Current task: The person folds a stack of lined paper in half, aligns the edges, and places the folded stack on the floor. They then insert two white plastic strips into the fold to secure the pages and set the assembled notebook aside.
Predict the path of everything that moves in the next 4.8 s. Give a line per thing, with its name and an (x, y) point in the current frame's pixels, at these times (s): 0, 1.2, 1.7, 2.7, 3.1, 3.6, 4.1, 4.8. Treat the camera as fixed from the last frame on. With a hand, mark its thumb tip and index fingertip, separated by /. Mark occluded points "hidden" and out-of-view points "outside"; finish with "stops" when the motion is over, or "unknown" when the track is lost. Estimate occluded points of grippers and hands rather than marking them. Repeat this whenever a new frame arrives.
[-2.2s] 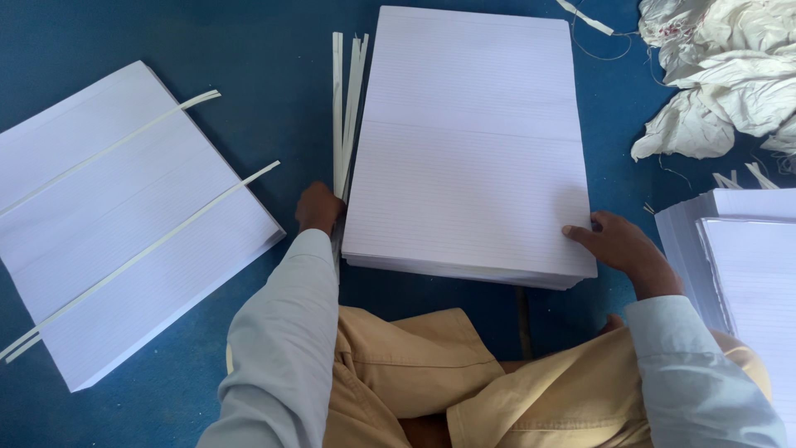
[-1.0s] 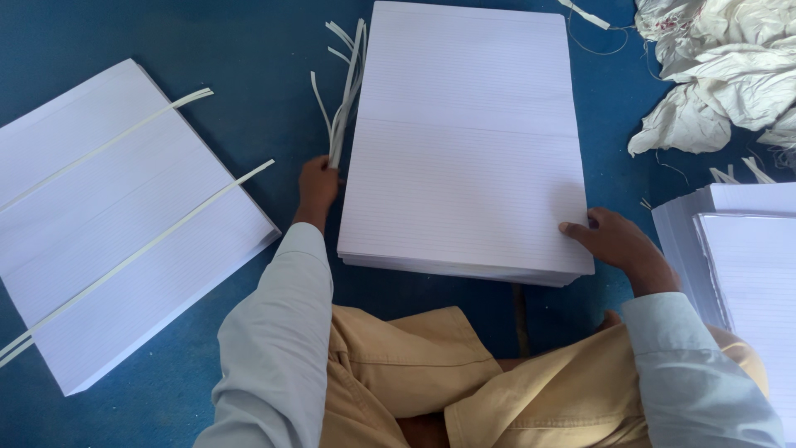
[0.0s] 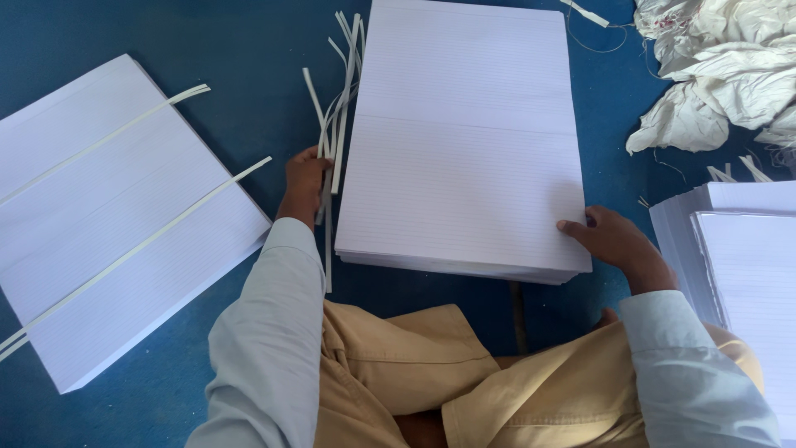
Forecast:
left hand: (329, 160)/(331, 149) (327, 199)/(318, 194) (322, 175)/(319, 179) (344, 185)/(317, 171) (337, 181)/(321, 169) (337, 198)/(323, 198) (339, 190)/(323, 185) (341, 185)/(323, 182)

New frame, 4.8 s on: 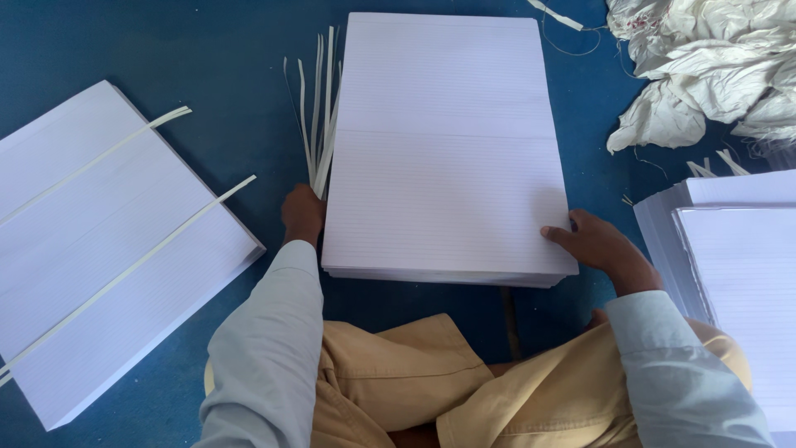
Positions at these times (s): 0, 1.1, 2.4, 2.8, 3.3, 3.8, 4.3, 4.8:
left hand: (326, 200)/(308, 197) (312, 196)/(296, 202) (353, 162)/(336, 180) (357, 160)/(339, 176) (347, 152)/(341, 166) (359, 167)/(345, 181) (360, 170)/(341, 186) (409, 206)/(402, 189)
right hand: (546, 231)/(570, 225) (547, 231)/(571, 224) (570, 163)/(551, 191) (580, 151)/(555, 181) (583, 157)/(555, 194) (560, 172)/(553, 187) (549, 182)/(560, 200) (517, 214)/(530, 199)

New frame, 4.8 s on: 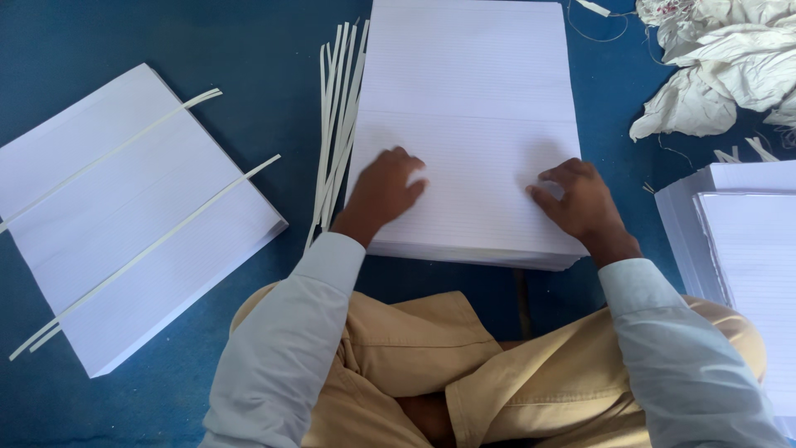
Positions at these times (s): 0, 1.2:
left hand: (424, 183)/(418, 166) (346, 239)/(355, 202)

